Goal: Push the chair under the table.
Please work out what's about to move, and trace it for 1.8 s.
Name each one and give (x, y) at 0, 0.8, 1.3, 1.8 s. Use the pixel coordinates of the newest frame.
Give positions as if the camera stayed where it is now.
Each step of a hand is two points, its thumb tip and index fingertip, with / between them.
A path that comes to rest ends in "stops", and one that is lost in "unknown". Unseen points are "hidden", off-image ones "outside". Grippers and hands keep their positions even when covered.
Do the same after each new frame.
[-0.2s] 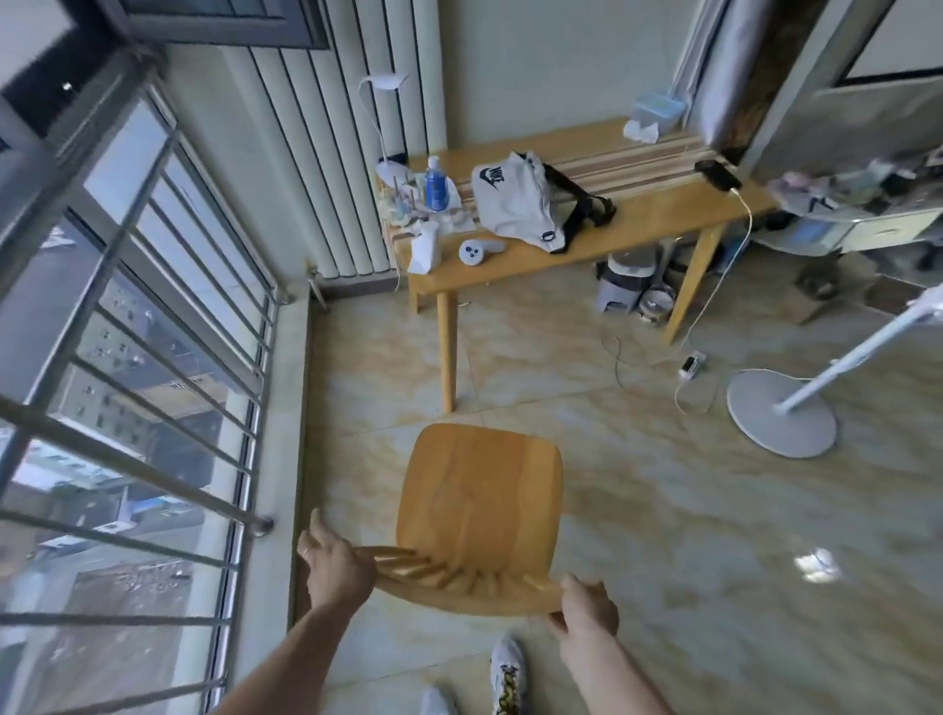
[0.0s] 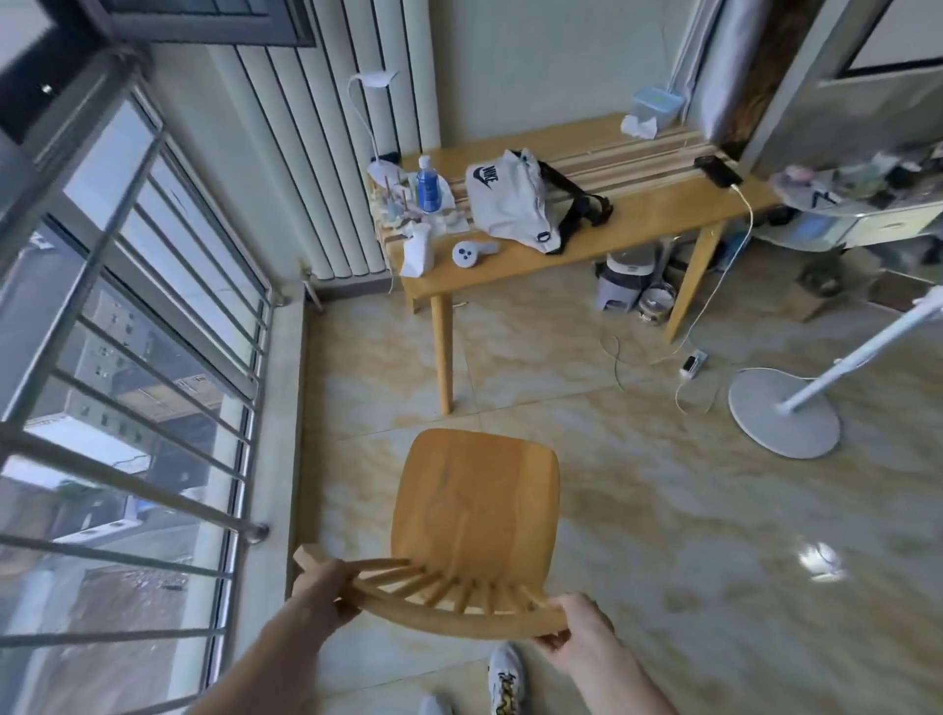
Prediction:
wooden spindle-back chair: (470, 541) (522, 350) (578, 242) (616, 236)
left hand: (356, 583)/(349, 584) (449, 315)/(441, 321) (528, 263)/(524, 264) (573, 251)/(567, 258)
right hand: (546, 614)/(546, 612) (600, 310)/(611, 313) (653, 228)/(658, 226) (669, 221)/(670, 223)

